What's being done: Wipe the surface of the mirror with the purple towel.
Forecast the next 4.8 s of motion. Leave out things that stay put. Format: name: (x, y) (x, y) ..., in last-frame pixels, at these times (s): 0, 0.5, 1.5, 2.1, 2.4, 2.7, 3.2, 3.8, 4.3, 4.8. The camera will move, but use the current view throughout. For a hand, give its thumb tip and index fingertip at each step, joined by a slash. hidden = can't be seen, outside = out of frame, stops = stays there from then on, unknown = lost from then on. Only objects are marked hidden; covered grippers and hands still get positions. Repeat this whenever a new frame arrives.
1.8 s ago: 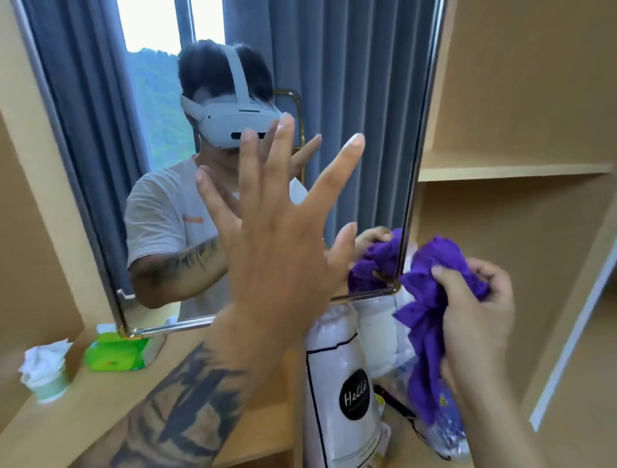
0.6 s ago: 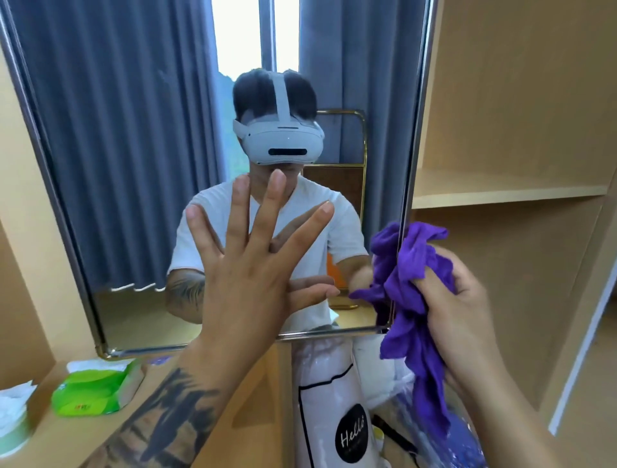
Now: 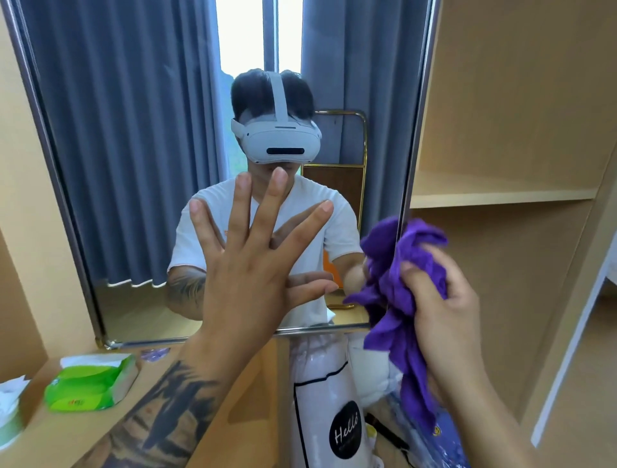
purple towel: (407, 299) (400, 315) (399, 307) (399, 342) (411, 269) (401, 339) (401, 319) (415, 256) (424, 227) (430, 228)
left hand: (335, 271)/(320, 198) (336, 272)/(318, 197) (335, 272)/(317, 198) (335, 271)/(317, 199) (335, 270)/(318, 199) (334, 272)/(319, 199) (336, 273)/(318, 201) (333, 273)/(318, 201) (329, 271)/(319, 200) (322, 259)/(319, 201)
right hand: (404, 267)/(399, 248) (403, 287)/(395, 273) (401, 278)/(396, 266) (393, 312)/(386, 300) (405, 239)/(399, 230) (396, 313)/(385, 305) (397, 293)/(390, 286) (394, 236)/(402, 223) (410, 199)/(418, 189) (410, 199)/(418, 196)

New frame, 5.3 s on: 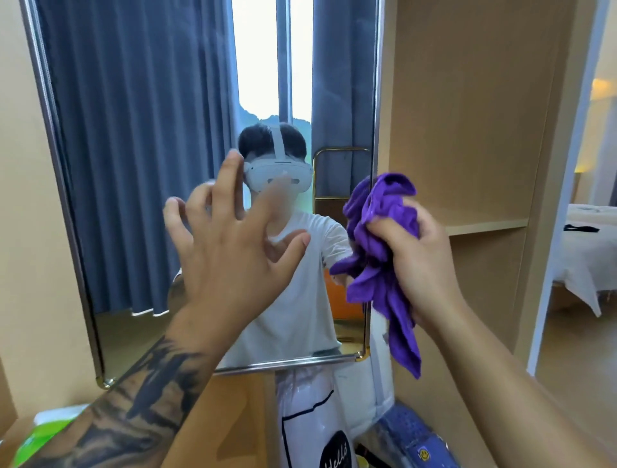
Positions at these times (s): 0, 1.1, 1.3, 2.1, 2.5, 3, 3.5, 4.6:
purple towel: (389, 251) (387, 256) (387, 217) (380, 256) (379, 253) (381, 247) (385, 176) (384, 142)
left hand: (304, 233)/(280, 181) (306, 226)/(267, 148) (307, 227)/(268, 150) (306, 227)/(268, 149) (306, 225)/(268, 147) (308, 225)/(270, 147) (321, 169)/(296, 99) (312, 14)/outside
right hand: (370, 227)/(372, 225) (373, 230)/(372, 220) (371, 186)/(374, 174) (369, 230)/(375, 221) (367, 224)/(371, 209) (369, 220)/(375, 208) (372, 144)/(376, 134) (366, 139)/(363, 116)

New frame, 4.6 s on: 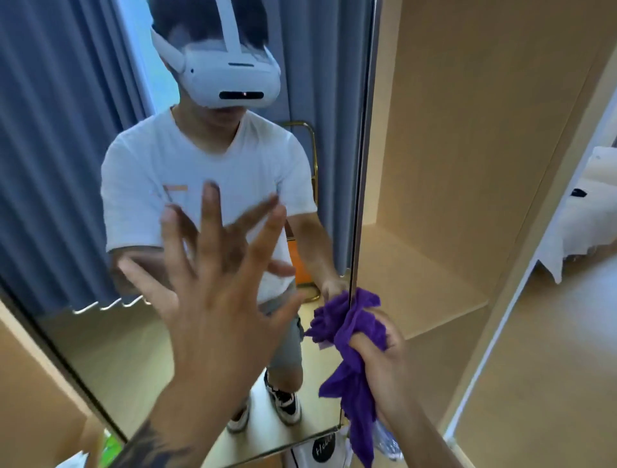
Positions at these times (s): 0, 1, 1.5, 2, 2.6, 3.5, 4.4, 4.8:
purple towel: (357, 357) (356, 401) (352, 386) (347, 361) (347, 362) (356, 334) (359, 357) (351, 340)
left hand: (297, 285)/(270, 211) (301, 289)/(268, 223) stops
right hand: (344, 338)/(343, 316) (343, 368)/(340, 357) (342, 362)/(340, 352) (339, 342)/(338, 327) (340, 332)/(338, 317) (344, 314)/(340, 297) (340, 325)/(344, 320) (339, 315)/(339, 304)

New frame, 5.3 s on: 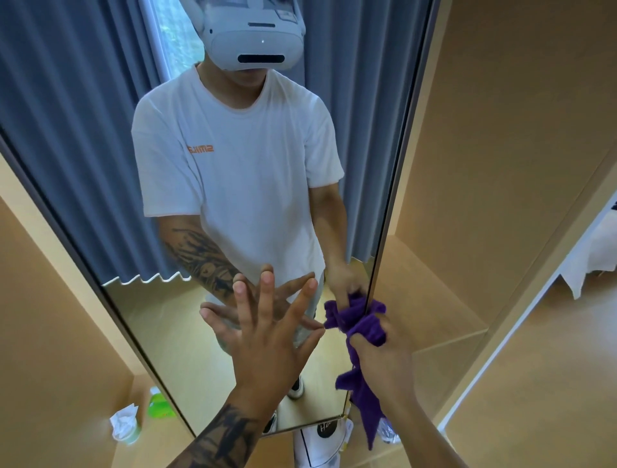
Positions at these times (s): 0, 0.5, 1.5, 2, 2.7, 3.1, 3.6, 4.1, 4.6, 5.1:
purple towel: (364, 367) (367, 364) (368, 362) (379, 343) (380, 310) (385, 292) (383, 302) (381, 299) (381, 322) (381, 322)
left hand: (321, 323)/(304, 279) (320, 324)/(304, 280) (319, 325)/(303, 280) (320, 324)/(304, 280) (300, 322)/(298, 280) (299, 282)/(300, 234) (318, 269)/(310, 197) (319, 272)/(309, 202) (320, 281)/(307, 203) (319, 281)/(306, 203)
right hand: (357, 341)/(356, 334) (360, 335)/(356, 322) (362, 336)/(359, 329) (365, 313)/(365, 307) (371, 289)/(368, 278) (376, 268)/(375, 249) (372, 276)/(370, 254) (372, 269)/(370, 255) (369, 293)/(368, 289) (371, 294)/(369, 287)

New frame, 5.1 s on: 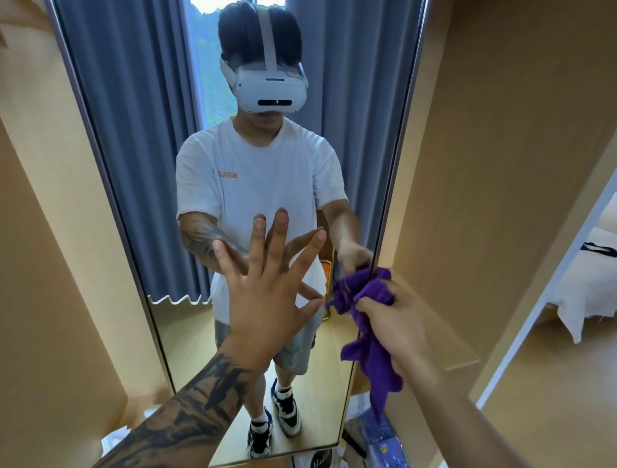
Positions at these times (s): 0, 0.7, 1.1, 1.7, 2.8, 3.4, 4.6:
purple towel: (372, 332) (384, 265) (386, 255) (379, 265) (384, 274) (390, 229) (396, 226)
left hand: (320, 295)/(313, 227) (319, 291)/(313, 228) (321, 292)/(313, 227) (320, 290)/(314, 226) (324, 291)/(314, 227) (324, 292)/(313, 227) (353, 177)/(337, 92)
right hand: (364, 308)/(362, 302) (369, 241)/(370, 223) (370, 232)/(370, 212) (366, 242)/(370, 222) (369, 250)/(367, 235) (378, 204)/(378, 192) (379, 193)/(381, 190)

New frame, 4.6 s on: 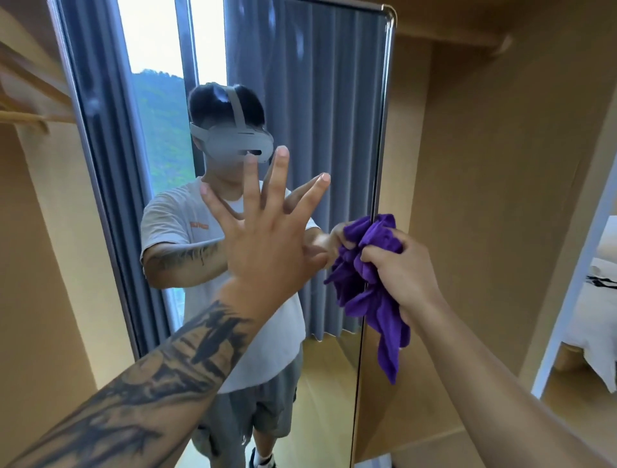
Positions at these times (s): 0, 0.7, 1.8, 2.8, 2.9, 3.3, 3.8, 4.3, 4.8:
purple towel: (382, 284) (381, 248) (387, 290) (388, 264) (389, 240) (394, 256) (393, 241) (386, 242) (383, 257)
left hand: (338, 241)/(319, 172) (326, 258)/(315, 177) stops
right hand: (364, 253)/(365, 251) (370, 217)/(372, 216) (369, 258)/(362, 253) (372, 234)/(364, 226) (376, 210)/(368, 202) (375, 228)/(365, 215) (375, 212)/(366, 202) (374, 217)/(364, 206) (372, 230)/(366, 226)

